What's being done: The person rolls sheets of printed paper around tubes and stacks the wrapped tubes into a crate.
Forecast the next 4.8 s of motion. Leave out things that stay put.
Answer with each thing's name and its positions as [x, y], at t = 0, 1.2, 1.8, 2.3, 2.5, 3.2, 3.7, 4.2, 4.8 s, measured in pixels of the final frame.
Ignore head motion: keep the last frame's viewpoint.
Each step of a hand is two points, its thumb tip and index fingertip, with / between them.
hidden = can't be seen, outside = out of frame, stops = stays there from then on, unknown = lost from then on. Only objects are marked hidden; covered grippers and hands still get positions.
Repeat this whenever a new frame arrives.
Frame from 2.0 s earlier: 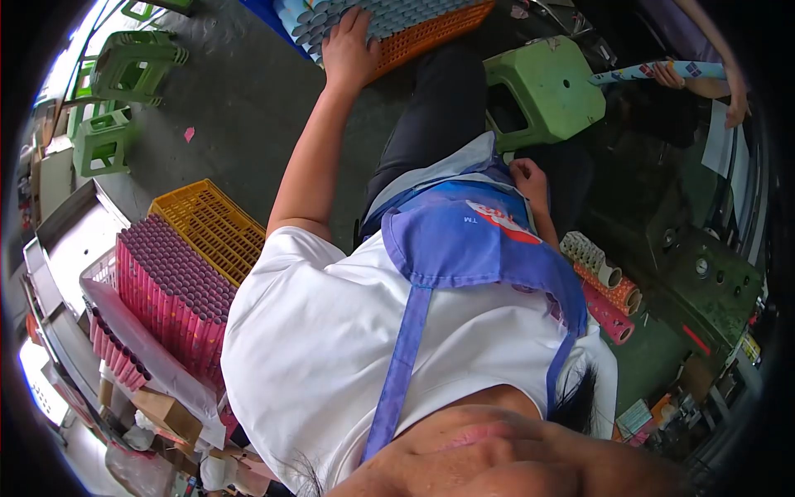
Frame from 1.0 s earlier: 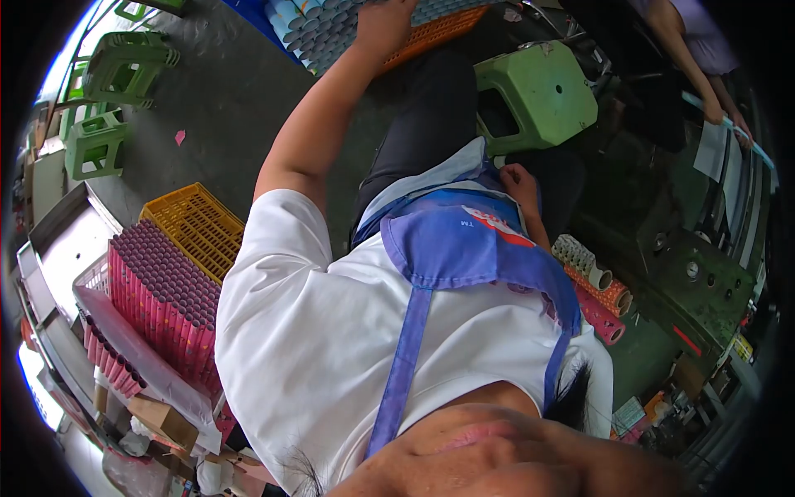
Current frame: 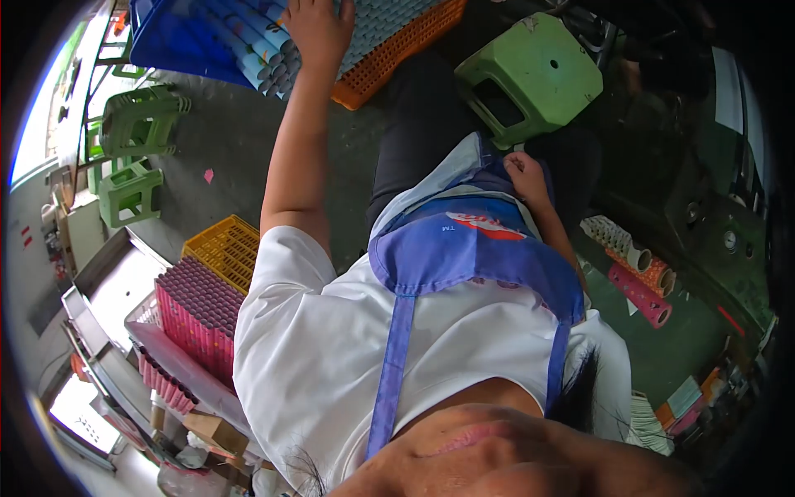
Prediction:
light blue printed paper tube: hidden hidden hidden hidden outside outside outside [603, 61] [616, 123]
left hand: [351, 3]/outside outside outside outside outside outside unknown
right hand: [505, 162]/[504, 162] [513, 156]/[511, 155] [519, 153]/[515, 153] [522, 152]/[518, 150] [532, 106]/[526, 103] outside outside [678, 142]/[660, 129] [689, 181]/[683, 178]

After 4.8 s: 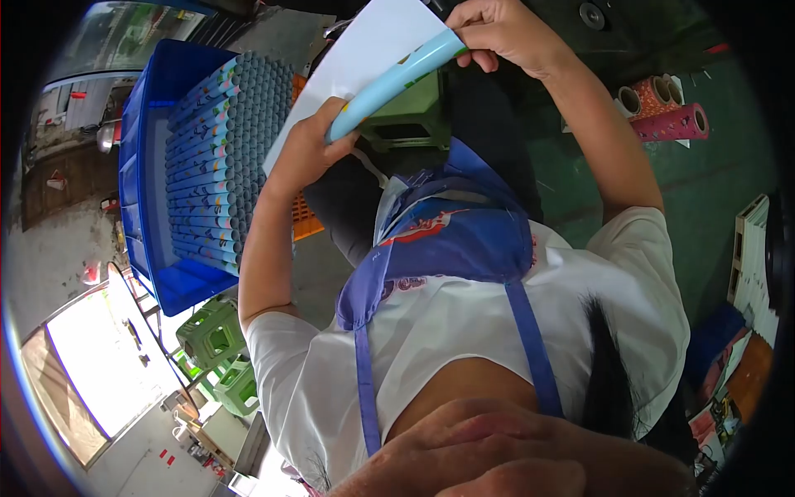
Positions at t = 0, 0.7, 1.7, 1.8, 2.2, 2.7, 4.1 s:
light blue printed paper tube: [352, 114] [313, 137] [324, 127] [330, 116] [330, 76] [347, 51] [329, 5]
left hand: [354, 134]/[350, 111] [319, 149]/[312, 132] [362, 127]/[369, 117] [376, 124]/[383, 117] [403, 101]/[413, 89] [389, 193]/[397, 178] outside
right hand: [454, 36]/[447, 44] [464, 33]/[470, 36] [384, 69]/[379, 63] [357, 94]/[354, 86] [320, 111]/[322, 89] [323, 19]/[326, 7] [333, 41]/[346, 30]

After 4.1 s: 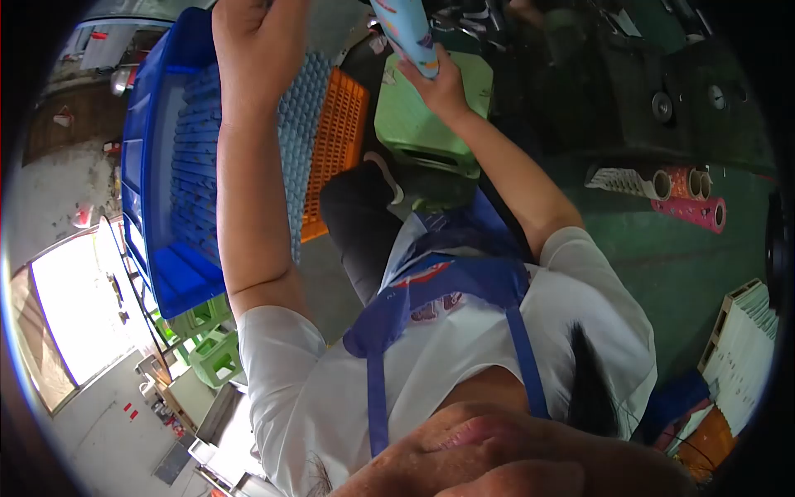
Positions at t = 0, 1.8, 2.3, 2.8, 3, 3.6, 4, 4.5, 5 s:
light blue printed paper tube: [401, 19] hidden hidden [369, 54] [390, 72] [397, 114] [447, 134] [368, 161] [417, 140]

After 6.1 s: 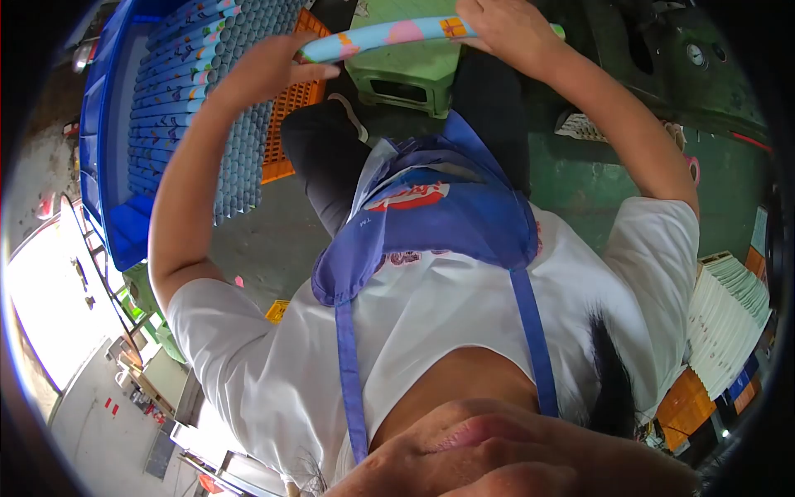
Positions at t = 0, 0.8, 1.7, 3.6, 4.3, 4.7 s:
light blue printed paper tube: [388, 34] [356, 50] [300, 51] [200, 30] hidden hidden
left hand: [331, 62]/[309, 40] [313, 86]/[301, 70] [304, 78]/[296, 61] [176, 37]/[174, 31] [289, 52]/[293, 44] [421, 141]/[424, 139]
right hand: [455, 37]/[472, 12] [440, 57]/[460, 35] [427, 55]/[404, 33] outside outside outside

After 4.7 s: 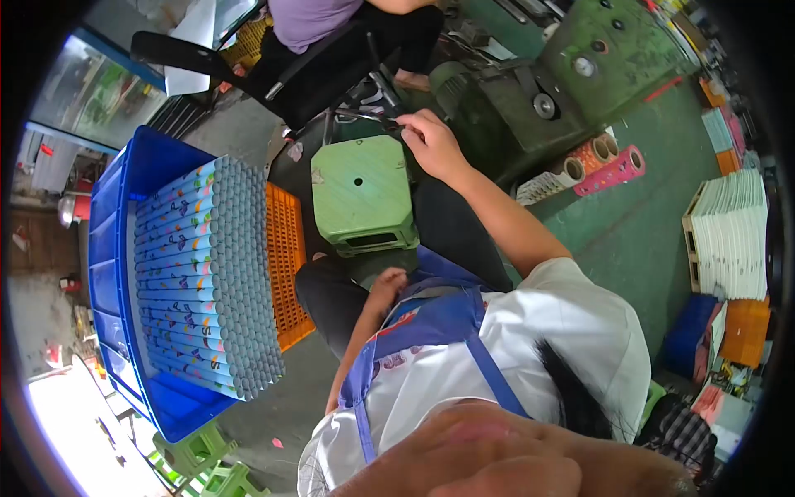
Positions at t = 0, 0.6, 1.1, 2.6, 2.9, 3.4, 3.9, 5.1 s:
light blue printed paper tube: hidden [547, 57] [588, 127] [353, 157] [354, 155] [329, 133] [320, 133] [310, 216]
left hand: [407, 281]/[408, 277] [384, 263]/[387, 262] [385, 267]/[388, 265] [340, 247]/[340, 241] [251, 179]/[248, 168] [208, 118]/[208, 104] [385, 70]/[374, 65] [296, 252]/[278, 237]
right hand: [409, 134]/[402, 125] [536, 41]/[546, 49] [591, 143]/[595, 138] [340, 168]/[342, 160] [343, 169]/[345, 163] [341, 171]/[352, 165] [339, 177]/[347, 169] [361, 177]/[356, 168]

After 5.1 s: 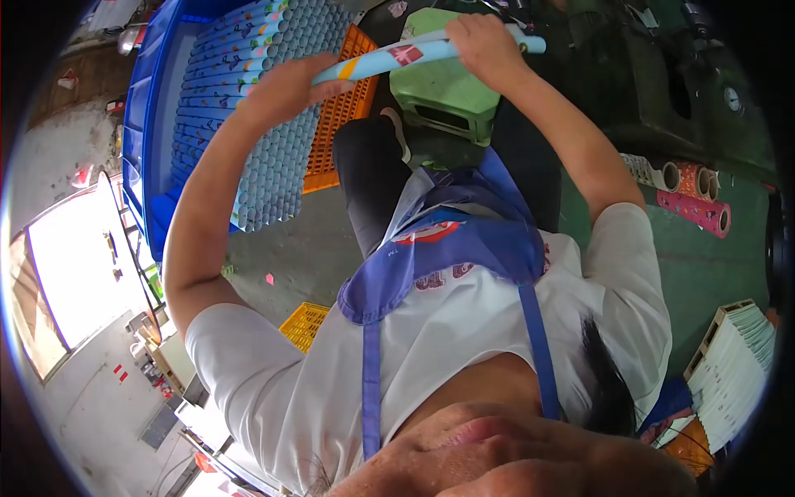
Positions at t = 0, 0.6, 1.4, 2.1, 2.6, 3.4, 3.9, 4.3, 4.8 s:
light blue printed paper tube: [379, 61] [350, 85] [303, 7] outside [268, 6] [266, 6] hidden hidden hidden
left hand: [346, 93]/[332, 72] [321, 119]/[311, 97] [280, 17]/outside [227, 14]/[229, 8] [226, 13]/[226, 11] [237, 6]/[231, 11] outside outside outside
right hand: [455, 45]/[452, 33] [447, 78]/[447, 57] [411, 16]/outside outside outside outside [469, 0]/outside [612, 17]/[610, 9] [701, 45]/[706, 49]

